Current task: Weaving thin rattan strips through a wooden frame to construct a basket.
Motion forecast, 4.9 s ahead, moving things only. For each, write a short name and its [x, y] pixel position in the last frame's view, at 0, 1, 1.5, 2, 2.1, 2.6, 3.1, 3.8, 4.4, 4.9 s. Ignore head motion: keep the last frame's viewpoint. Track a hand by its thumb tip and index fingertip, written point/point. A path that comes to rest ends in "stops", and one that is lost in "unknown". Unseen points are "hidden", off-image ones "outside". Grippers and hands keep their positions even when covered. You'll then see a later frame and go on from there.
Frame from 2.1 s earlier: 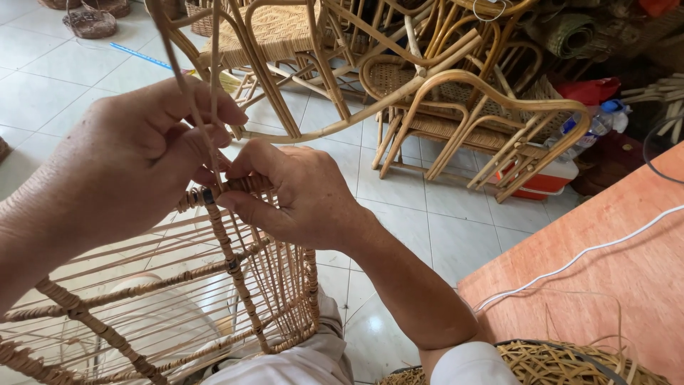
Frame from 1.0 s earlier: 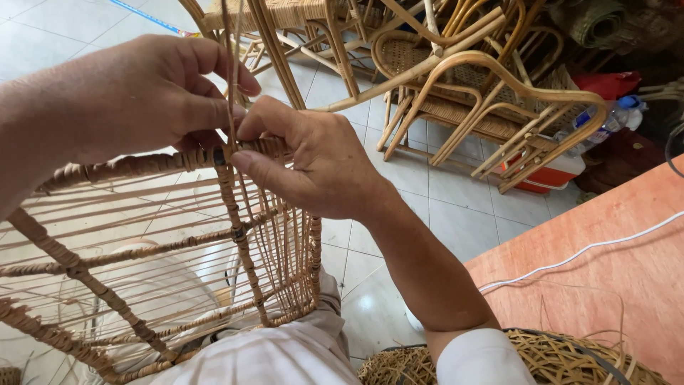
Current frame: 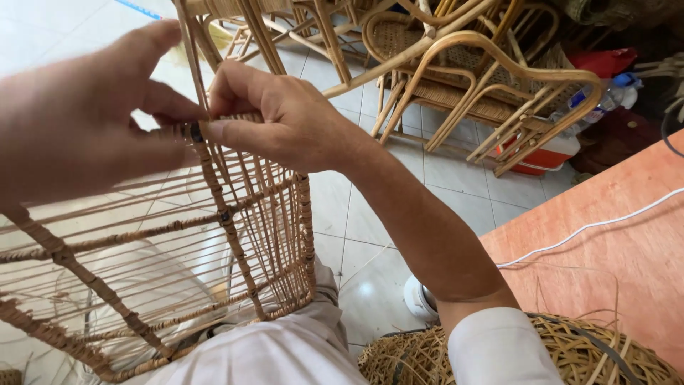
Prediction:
partly woven rattan basket frame: [171, 241] [198, 231] [168, 226] [174, 227] [168, 224] [199, 206] [198, 208] [222, 237] [171, 236] [168, 235]
long thin rattan strip: [197, 75] [204, 189] [219, 214] [230, 233] [226, 236] [225, 197] [189, 269] [166, 250] [178, 67] [205, 52]
left hand: [176, 161]/[175, 30] [220, 175]/[195, 169] unknown
right hand: [208, 134]/[220, 122] [220, 133]/[226, 124] [223, 117]/[210, 92] [222, 124]/[218, 124] [224, 124]/[221, 121] [225, 132]/[221, 127] [223, 134]/[211, 127] [224, 123]/[213, 124] [227, 126]/[219, 132] [231, 129]/[211, 112]

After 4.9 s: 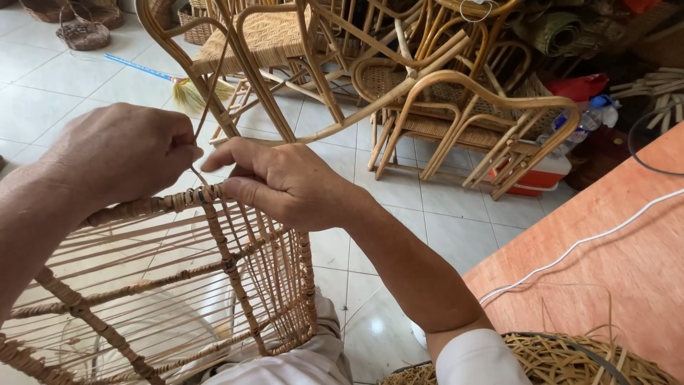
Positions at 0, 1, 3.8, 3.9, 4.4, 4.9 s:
long thin rattan strip: [203, 118] [158, 106] [167, 73] [174, 75] [169, 99] [180, 97]
left hand: [191, 145]/[176, 159] [172, 157]/[139, 66] [60, 73]/[29, 92] [91, 98]/[97, 101] [183, 144]/[196, 149] [194, 150]/[205, 146]
right hand: [225, 186]/[208, 173] [215, 200]/[203, 189] [219, 195]/[225, 194] stops

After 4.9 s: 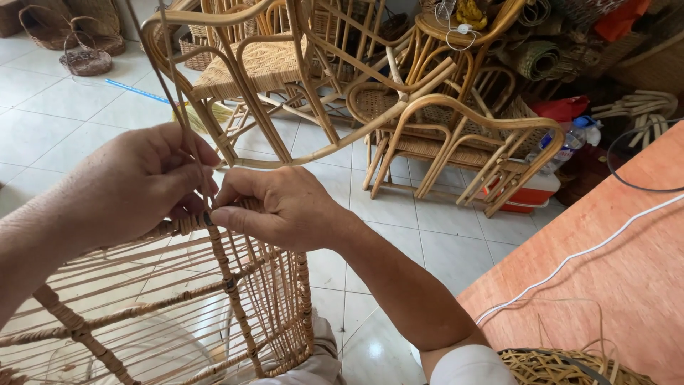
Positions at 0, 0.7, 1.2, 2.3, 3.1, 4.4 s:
partly woven rattan basket frame: [171, 302] [186, 304] [195, 302] [191, 303] [181, 304] [179, 306]
long thin rattan strip: [184, 128] [197, 141] [192, 142] [177, 141] [191, 128] [197, 138]
left hand: [197, 177]/[206, 172] [204, 180]/[209, 183] [201, 186]/[209, 182] [204, 186]/[204, 188] [202, 184]/[215, 169] [202, 191]/[210, 186]

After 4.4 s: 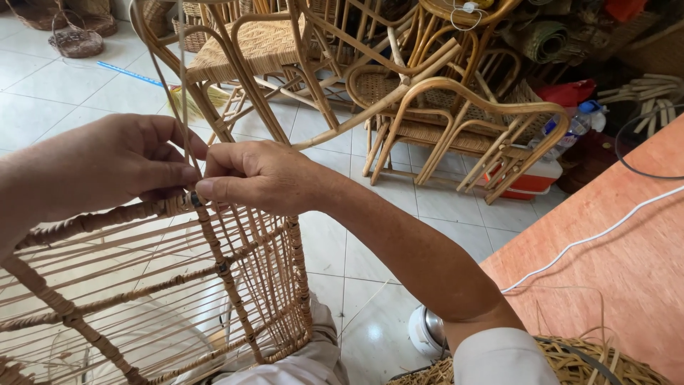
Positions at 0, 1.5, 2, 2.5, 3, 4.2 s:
partly woven rattan basket frame: [166, 289] [178, 289] [178, 291] [179, 288] [250, 249] [250, 252]
long thin rattan strip: [184, 118] [165, 122] [165, 119] [162, 116] [163, 126] [159, 131]
left hand: [190, 173]/[199, 168] [180, 187]/[187, 181] [185, 176]/[186, 162] [183, 176]/[193, 167] [192, 191]/[195, 189] [193, 193]/[200, 189]
right hand: [204, 189]/[218, 197] [204, 195]/[220, 201] [209, 193]/[224, 201] [212, 194]/[218, 195] [218, 206]/[219, 201] [216, 208]/[225, 207]

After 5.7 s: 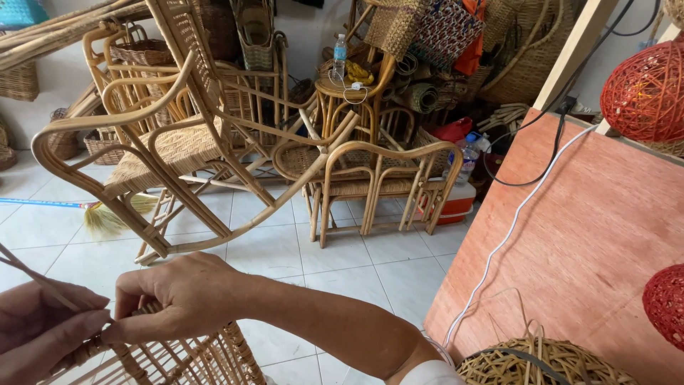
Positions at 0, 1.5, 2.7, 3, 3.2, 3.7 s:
partly woven rattan basket frame: [176, 361] outside outside outside outside outside
long thin rattan strip: [43, 282] [62, 257] [75, 251] [75, 246] [78, 247] [70, 250]
left hand: [91, 323]/[100, 309] [95, 313]/[101, 323] [102, 316]/[103, 335] [107, 308]/[116, 308] [101, 303]/[126, 305] [99, 313]/[117, 294]
right hand: [117, 336]/[133, 324] [112, 325]/[134, 319] [109, 329]/[126, 314] [112, 325]/[130, 315] stops

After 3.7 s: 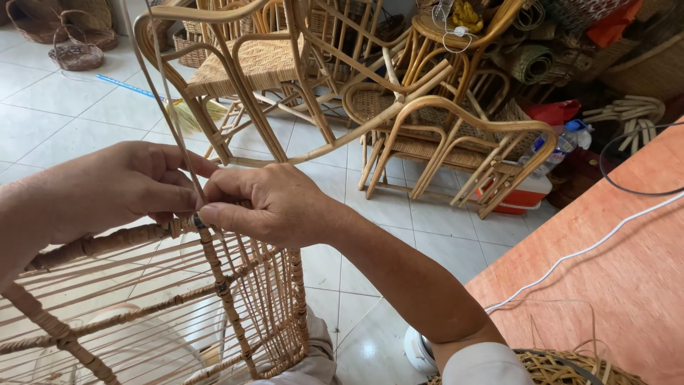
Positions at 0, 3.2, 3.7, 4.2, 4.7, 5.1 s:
partly woven rattan basket frame: [166, 308] [150, 320] [158, 319] [166, 324] [209, 328] [174, 304]
long thin rattan strip: [177, 134] hidden [152, 166] [216, 171] [186, 152] [164, 185]
right hand: [209, 213]/[213, 219] [198, 233]/[204, 227] [201, 239]/[211, 228] [279, 224]/[243, 186] [307, 257]/[287, 234] [324, 225]/[245, 248]

